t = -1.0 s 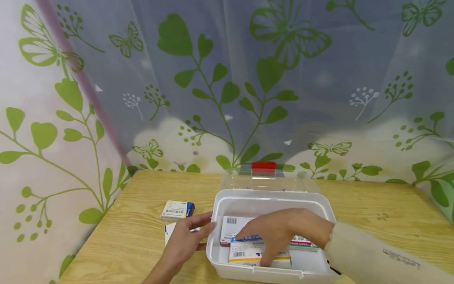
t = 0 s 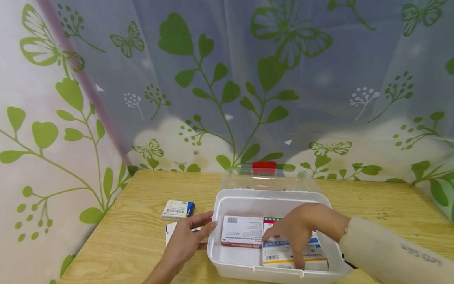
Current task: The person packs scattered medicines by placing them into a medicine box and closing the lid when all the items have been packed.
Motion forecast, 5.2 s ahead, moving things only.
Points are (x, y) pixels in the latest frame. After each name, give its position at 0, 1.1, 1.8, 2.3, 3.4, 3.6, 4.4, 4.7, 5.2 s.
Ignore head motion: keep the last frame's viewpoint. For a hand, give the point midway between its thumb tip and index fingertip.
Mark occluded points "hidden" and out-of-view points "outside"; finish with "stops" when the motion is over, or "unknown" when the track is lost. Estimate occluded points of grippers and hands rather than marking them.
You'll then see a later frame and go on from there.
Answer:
white medicine carton with blue and yellow stripes: (294, 253) (294, 256) (295, 258) (295, 258) (295, 253) (288, 241) (259, 227) (259, 226) (249, 226)
right hand: (277, 251) (277, 252) (271, 258) (271, 258) (273, 251) (264, 238) (241, 229) (247, 228) (241, 228)

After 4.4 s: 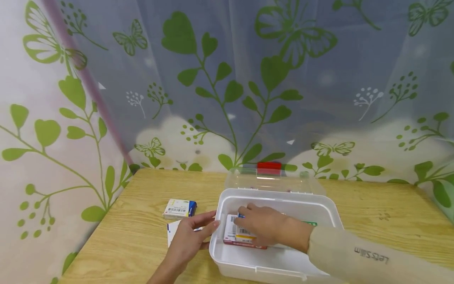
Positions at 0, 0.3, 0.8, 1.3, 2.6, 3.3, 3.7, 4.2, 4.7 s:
white medicine carton with blue and yellow stripes: (261, 226) (261, 226) (252, 225) (251, 225) (257, 226) stops
plain white medicine carton: (177, 231) (177, 231) (177, 231) (177, 231) (177, 231) (177, 231) (177, 231) (177, 231) (187, 231)
left hand: (220, 212) (219, 212) (220, 213) (220, 213) (220, 212) (220, 213) (221, 213) (217, 212) (195, 224)
right hand: (243, 228) (249, 227) (243, 228) (247, 223) (332, 215) (330, 219) stops

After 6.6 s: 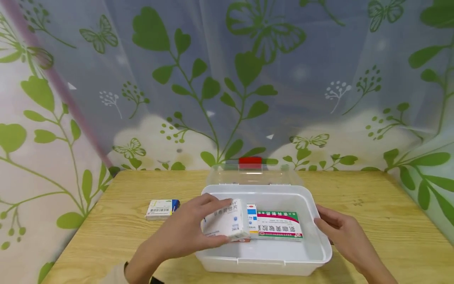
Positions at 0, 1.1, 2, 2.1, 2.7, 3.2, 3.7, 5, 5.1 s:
plain white medicine carton: (224, 222) (228, 243) (227, 248) stops
left hand: (231, 217) (237, 239) (234, 245) (236, 245) (223, 246) (222, 245) (229, 244) (173, 204) (173, 205)

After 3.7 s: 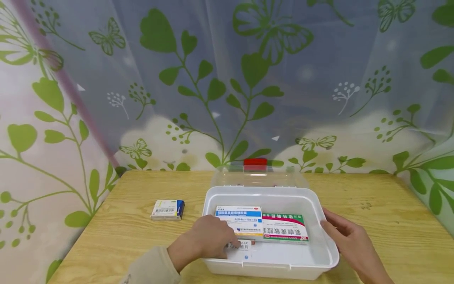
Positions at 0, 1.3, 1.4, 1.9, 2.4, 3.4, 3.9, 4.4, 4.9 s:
small white and yellow medicine carton with a dark blue end: (168, 209) (169, 209) (169, 209) (170, 209) (171, 208) (191, 198) (227, 219) (233, 237) (232, 245)
left hand: (234, 245) (178, 205) (178, 205) (178, 206) (177, 205) (198, 196) (231, 217) (239, 233) (238, 241)

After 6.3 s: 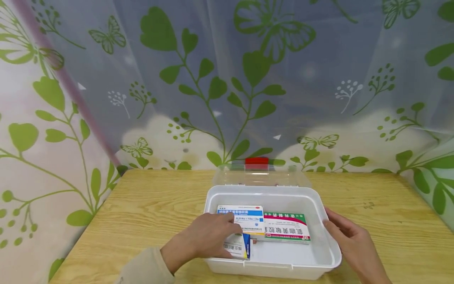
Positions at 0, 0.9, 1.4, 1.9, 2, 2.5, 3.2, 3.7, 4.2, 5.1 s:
clear first-aid box lid with red latch and handle: (260, 174) (260, 174) (260, 174) (260, 174) (260, 175) (260, 175) (260, 167) (260, 156) (261, 154) (266, 161)
left hand: (238, 242) (239, 230) (205, 180) (207, 177) (210, 177) (216, 177) (214, 170) (212, 160) (206, 146) (205, 146)
right hand: (318, 208) (317, 209) (325, 197) (309, 182) (305, 181) (300, 182) (299, 172) (303, 164) (311, 155) (318, 156)

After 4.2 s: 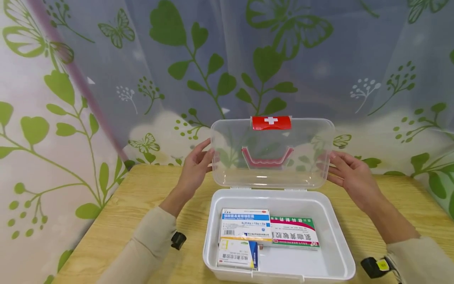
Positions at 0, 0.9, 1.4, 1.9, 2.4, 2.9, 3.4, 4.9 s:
clear first-aid box lid with red latch and handle: (271, 154) (277, 162) (281, 173) (281, 200) (282, 220) (281, 228) (279, 230) (277, 221)
left hand: (214, 144) (213, 145) (212, 164) (215, 196) (219, 225) (220, 244) (219, 251) (219, 241)
right hand: (322, 156) (330, 157) (342, 166) (340, 202) (340, 235) (340, 250) (338, 257) (334, 247)

